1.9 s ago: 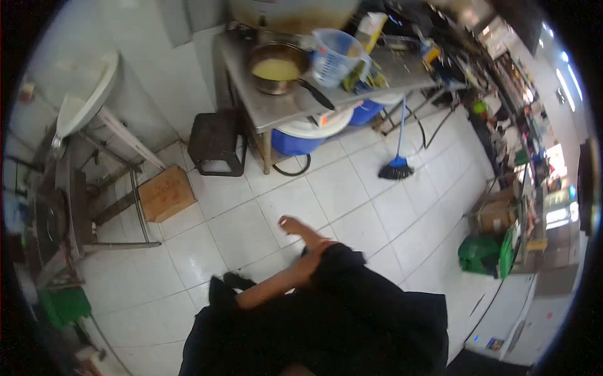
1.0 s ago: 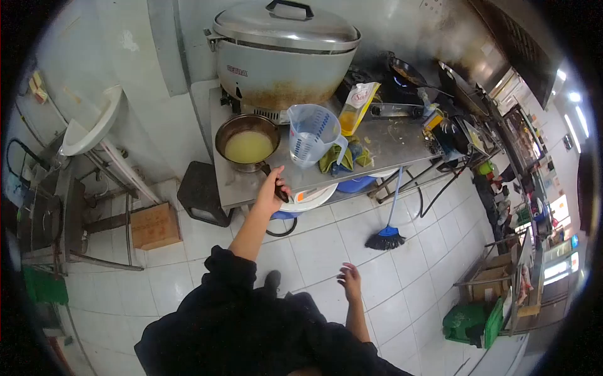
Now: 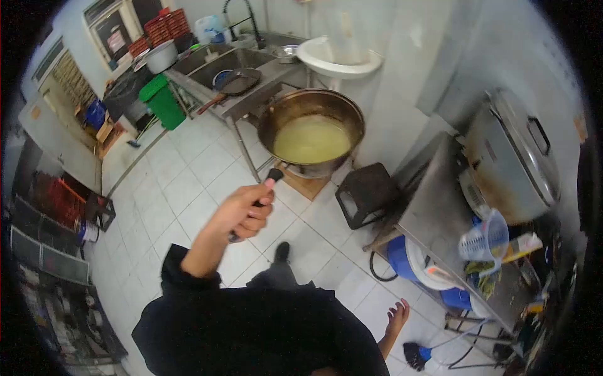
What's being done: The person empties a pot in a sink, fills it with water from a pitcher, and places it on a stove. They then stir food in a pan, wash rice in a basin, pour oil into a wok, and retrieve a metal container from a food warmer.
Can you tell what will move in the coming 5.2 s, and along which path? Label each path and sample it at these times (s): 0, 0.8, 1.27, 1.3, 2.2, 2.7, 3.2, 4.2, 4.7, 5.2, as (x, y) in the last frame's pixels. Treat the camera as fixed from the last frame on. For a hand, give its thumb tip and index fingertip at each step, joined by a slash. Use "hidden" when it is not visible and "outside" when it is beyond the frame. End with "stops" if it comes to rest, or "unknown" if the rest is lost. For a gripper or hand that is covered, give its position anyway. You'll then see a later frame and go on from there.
steel saucepan with black handle: (311, 133) (172, 70) (199, 64) (201, 64) (209, 52) (197, 35) (343, 116) (450, 222) (451, 242) (465, 269)
clear measuring pitcher with blue markings: (484, 241) (484, 241) (484, 241) (484, 241) (484, 241) (484, 241) (484, 241) (485, 251) (492, 271) (509, 295)
left hand: (267, 177)/(259, 199) (158, 73)/(156, 78) (199, 68)/(196, 69) (200, 69)/(198, 70) (197, 66)/(197, 68) (198, 42)/(196, 46) (314, 148)/(305, 161) (423, 252)/(410, 263) (420, 268)/(406, 278) (429, 292)/(414, 300)
right hand: (399, 304)/(402, 299) (288, 215)/(293, 213) (278, 187)/(284, 187) (278, 187)/(284, 188) (282, 195)/(290, 196) (307, 279)/(315, 282) (486, 300)/(488, 303) (502, 247)/(509, 255) (506, 266)/(516, 271) (516, 294)/(529, 298)

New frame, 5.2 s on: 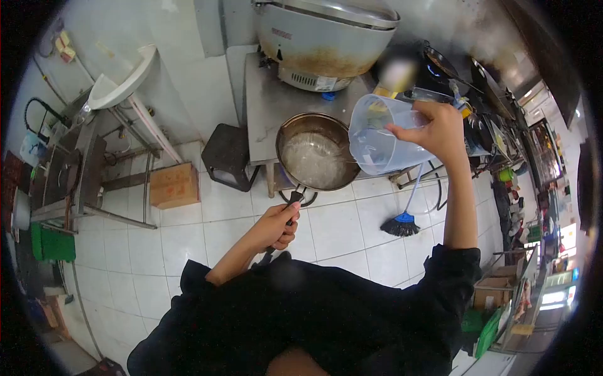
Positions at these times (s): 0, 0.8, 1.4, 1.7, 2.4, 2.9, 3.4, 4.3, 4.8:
steel saucepan with black handle: (317, 152) (434, 144) (452, 93) (432, 65) (406, 50) stops
clear measuring pitcher with blue markings: (388, 135) (475, 142) (472, 136) (463, 120) (457, 115) stops
black stove knob: hidden hidden hidden hidden (428, 88) (428, 88) (428, 88) (409, 91) (408, 92)
left hand: (299, 202)/(293, 220) (418, 163)/(413, 172) (457, 103)/(456, 109) (450, 81)/(450, 87) (428, 62)/(430, 68) (422, 57)/(425, 63) (425, 58)/(426, 64) (427, 106)/(418, 100) (429, 106)/(422, 99)
right hand: (396, 128)/(421, 119) (497, 141)/(498, 153) (483, 151)/(480, 153) (476, 132)/(474, 134) (474, 129)/(472, 128) (488, 129)/(486, 131) (459, 114)/(459, 114) (411, 95)/(411, 92) (413, 97)/(409, 93)

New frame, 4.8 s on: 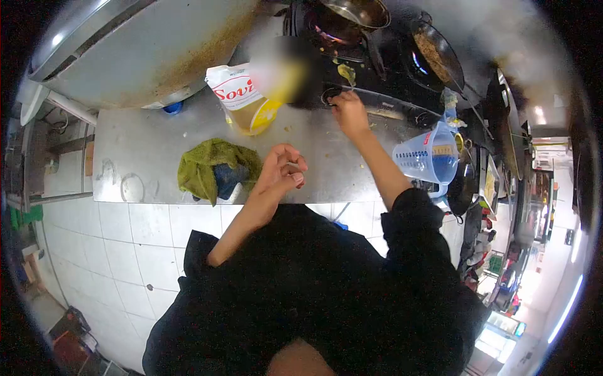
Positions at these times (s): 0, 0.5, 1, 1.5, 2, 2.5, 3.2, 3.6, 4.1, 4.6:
slotted metal spatula: (464, 96) (465, 98) (451, 77) (446, 54) (441, 61) (445, 78) (456, 58) (437, 67) (449, 68) (451, 81)
left hand: (299, 178)/(296, 153) (340, 184)/(342, 165) (404, 178)/(402, 164) (426, 180)/(418, 166) (419, 185)/(416, 172) (407, 191)/(400, 177) (392, 195)/(392, 179) (391, 191)/(388, 175) (398, 187)/(398, 173) (390, 189)/(388, 176)
right hand: (337, 110)/(331, 99) (493, 129)/(498, 132) (485, 106)/(484, 98) (498, 85)/(492, 77) (494, 94)/(493, 91) (489, 113)/(484, 103) (492, 90)/(485, 78) (475, 100)/(468, 88) (498, 100)/(493, 95) (506, 116)/(498, 103)

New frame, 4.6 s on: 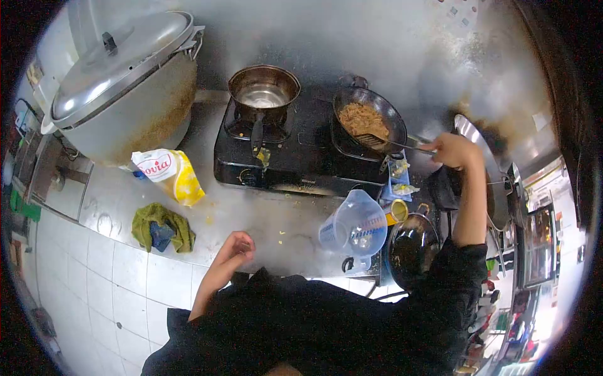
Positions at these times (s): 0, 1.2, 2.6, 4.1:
slotted metal spatula: (391, 144) (418, 141) (376, 134) (378, 117)
left hand: (251, 256)/(251, 243) (246, 254)/(246, 241) (233, 251)/(233, 238) (235, 260)/(232, 247)
right hand: (432, 159)/(421, 148) (445, 131)/(445, 137) (418, 160)/(407, 146) (392, 139)/(389, 130)

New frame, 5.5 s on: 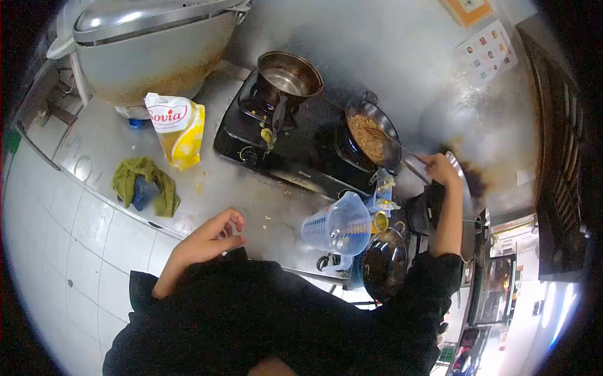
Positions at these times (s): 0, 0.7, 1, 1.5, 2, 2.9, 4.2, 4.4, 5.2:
slotted metal spatula: (396, 144) (410, 145) (391, 146) (405, 143) (376, 143) (381, 158) hidden hidden hidden
left hand: (243, 242)/(241, 228) (251, 248)/(250, 235) (250, 245)/(248, 233) (238, 236)/(238, 228) (222, 231)/(222, 225) (215, 235)/(215, 230) unknown
right hand: (430, 169)/(420, 157) (439, 171)/(427, 159) (418, 173)/(412, 160) (430, 172)/(422, 157) (395, 164)/(391, 153) (405, 182)/(398, 171) (43, 298)/(41, 262) (43, 281)/(46, 272) unknown

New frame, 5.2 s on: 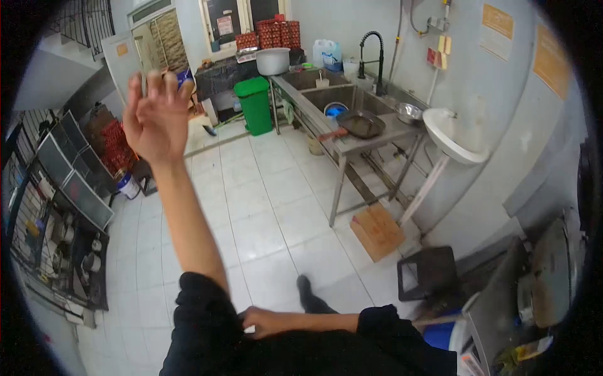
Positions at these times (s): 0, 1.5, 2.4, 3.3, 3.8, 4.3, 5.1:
plastic jug with a metal utensil inside: (322, 83) (322, 83) (322, 80) (324, 86) (317, 78) (317, 62) (344, 82)
left hand: (142, 99)/(150, 92) (265, 80)/(267, 80) (306, 60)/(309, 58) (303, 68)/(307, 67) (297, 70)/(300, 68) (289, 60)/(291, 59) (299, 69)/(305, 68)
right hand: (245, 332)/(242, 327) (307, 63)/(308, 62) (325, 84)/(327, 88) (323, 91)/(323, 94) (320, 81)/(319, 83) (321, 63)/(320, 64) (345, 85)/(345, 88)

